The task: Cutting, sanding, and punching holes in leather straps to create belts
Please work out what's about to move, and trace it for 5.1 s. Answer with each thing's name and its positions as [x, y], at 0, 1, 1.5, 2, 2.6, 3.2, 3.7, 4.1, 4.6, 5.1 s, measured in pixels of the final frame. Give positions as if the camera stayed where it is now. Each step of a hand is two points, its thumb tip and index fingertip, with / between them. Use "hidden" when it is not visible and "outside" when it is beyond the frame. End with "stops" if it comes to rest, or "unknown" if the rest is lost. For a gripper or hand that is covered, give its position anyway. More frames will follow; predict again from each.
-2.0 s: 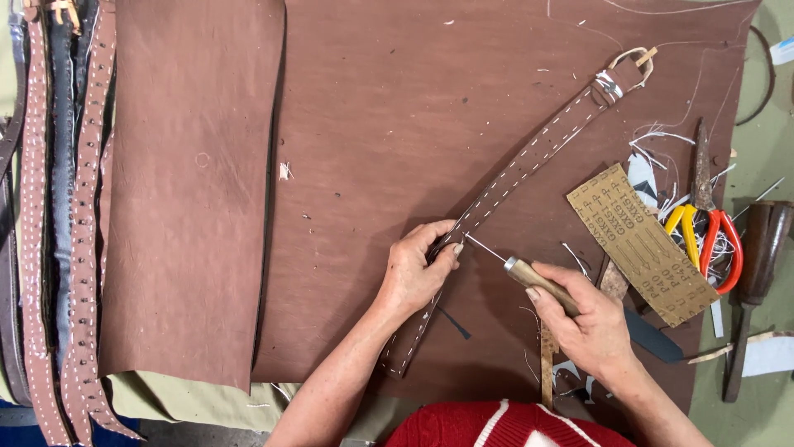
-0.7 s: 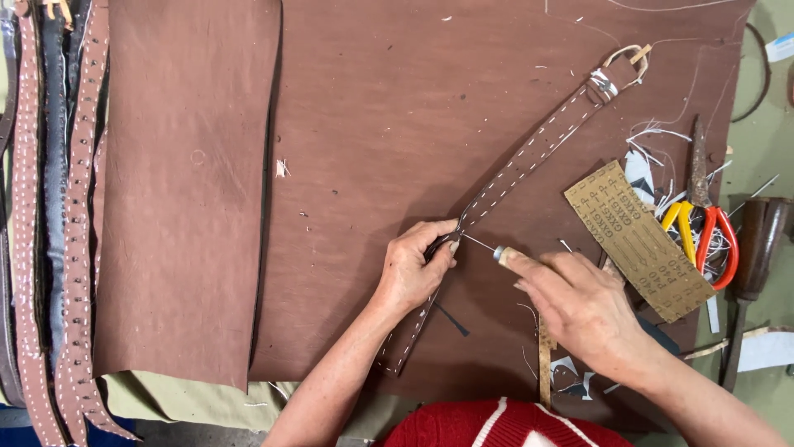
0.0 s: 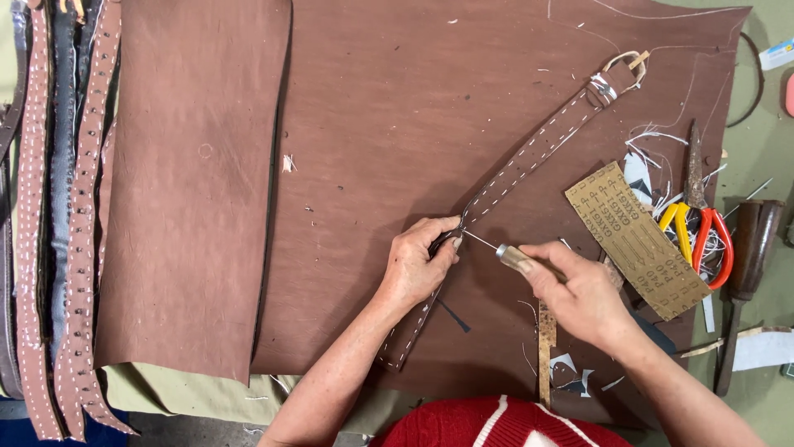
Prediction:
awl with wooden handle: [514, 257] [540, 256] [530, 253] [536, 252] [525, 253] [519, 248] [530, 253] [519, 248] [523, 244] [533, 246]
left hand: [453, 243]/[462, 223] [452, 245]/[462, 221] [459, 244]/[461, 219] [470, 233]/[472, 212] [462, 232]/[472, 210] [460, 231]/[470, 211] [462, 227]/[471, 209] [462, 226]/[471, 209] [461, 226]/[471, 210] [463, 227]/[474, 216]
right hand: [532, 270]/[519, 255] [551, 279]/[552, 253] [542, 271]/[537, 250] [542, 268]/[536, 242] [539, 265]/[533, 251] [532, 266]/[521, 250] [542, 280]/[529, 249] [537, 266]/[527, 249] [535, 252]/[525, 241] [551, 269]/[534, 243]

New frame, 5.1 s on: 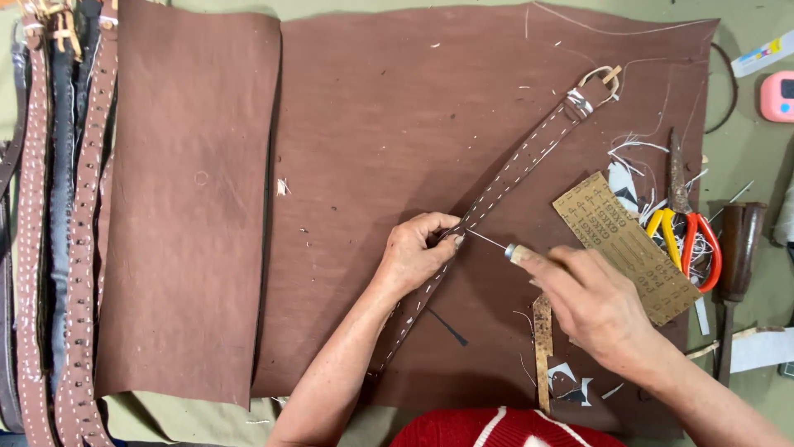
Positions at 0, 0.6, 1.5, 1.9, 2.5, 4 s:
awl with wooden handle: [522, 257] [519, 255] [514, 249] [501, 259] [555, 266] [526, 252]
right hand: [541, 279]/[523, 254] [535, 282]/[527, 252] [530, 267]/[519, 245] [506, 280]/[499, 258] [569, 287]/[564, 262] [537, 266]/[530, 247]

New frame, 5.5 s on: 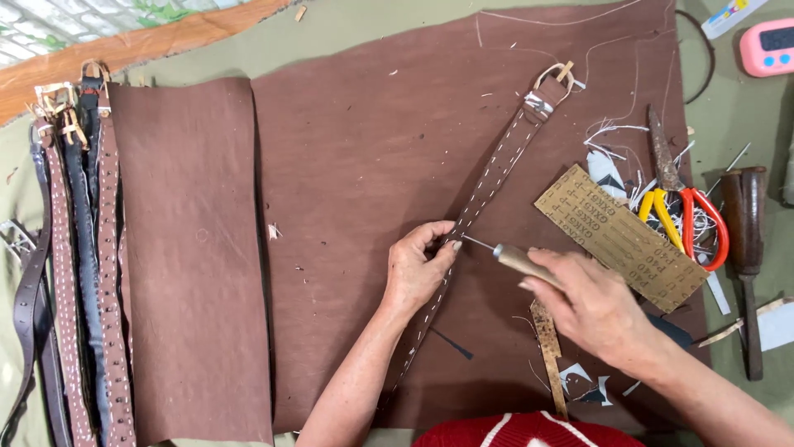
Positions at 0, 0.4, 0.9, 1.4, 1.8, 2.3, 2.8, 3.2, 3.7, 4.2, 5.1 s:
awl with wooden handle: [511, 257] [507, 256] [547, 252] [526, 247] [523, 245] [520, 246] [516, 237] [515, 236] [513, 238] [519, 273] [536, 260]
left hand: [457, 248]/[457, 230] [455, 244]/[453, 226] [448, 252]/[455, 221] [446, 252]/[455, 218] [446, 252]/[456, 217] [443, 255]/[456, 219] [442, 257]/[454, 220] [442, 256]/[454, 219] [444, 253]/[455, 218] [468, 239]/[461, 237] [461, 247]/[467, 222]
right hand: [534, 279]/[528, 258] [527, 280]/[509, 260] [580, 271]/[569, 248] [550, 261]/[542, 243] [547, 259]/[539, 241] [539, 267]/[534, 239] [533, 244]/[528, 232] [531, 261]/[516, 237] [526, 263]/[514, 244] [522, 298]/[523, 269] [546, 277]/[546, 255]

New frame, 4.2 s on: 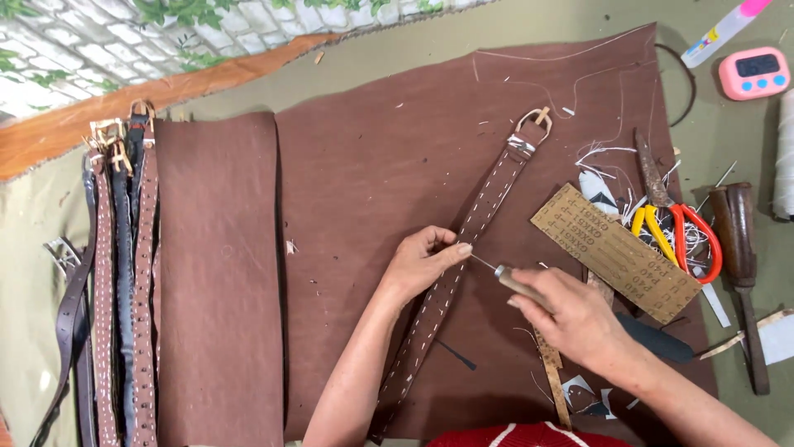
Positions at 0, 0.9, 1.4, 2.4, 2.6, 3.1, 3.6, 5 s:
awl with wooden handle: [512, 279] [529, 268] [525, 268] [515, 263] [515, 265] [538, 258] [529, 253] [521, 251]
left hand: [465, 249]/[459, 248] [459, 256]/[465, 234] [459, 256]/[466, 234] [455, 256]/[461, 234] [454, 255]/[461, 234] [447, 258]/[464, 231] [449, 257]/[466, 230] [469, 245]/[474, 221]
right hand: [515, 303]/[515, 275] [538, 284]/[538, 263] [534, 285]/[534, 263] [524, 269]/[519, 260] [519, 281]/[511, 262] [542, 274]/[539, 251] [532, 267]/[531, 248] [527, 264]/[517, 243]

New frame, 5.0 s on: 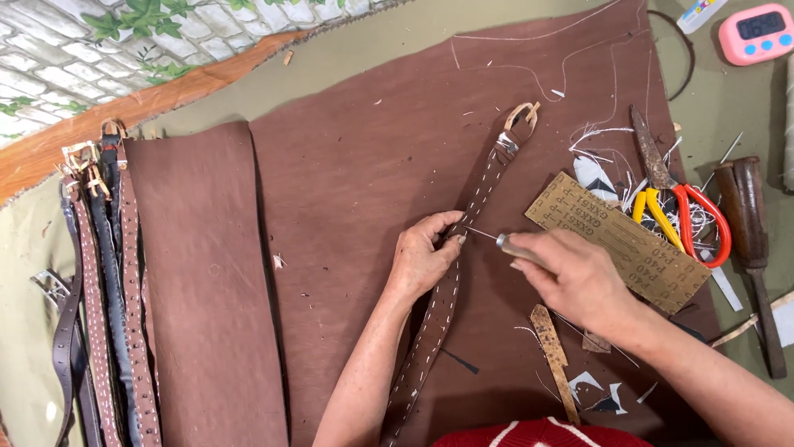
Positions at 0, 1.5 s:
right hand: [521, 260]/[509, 238] [530, 268]/[524, 254]

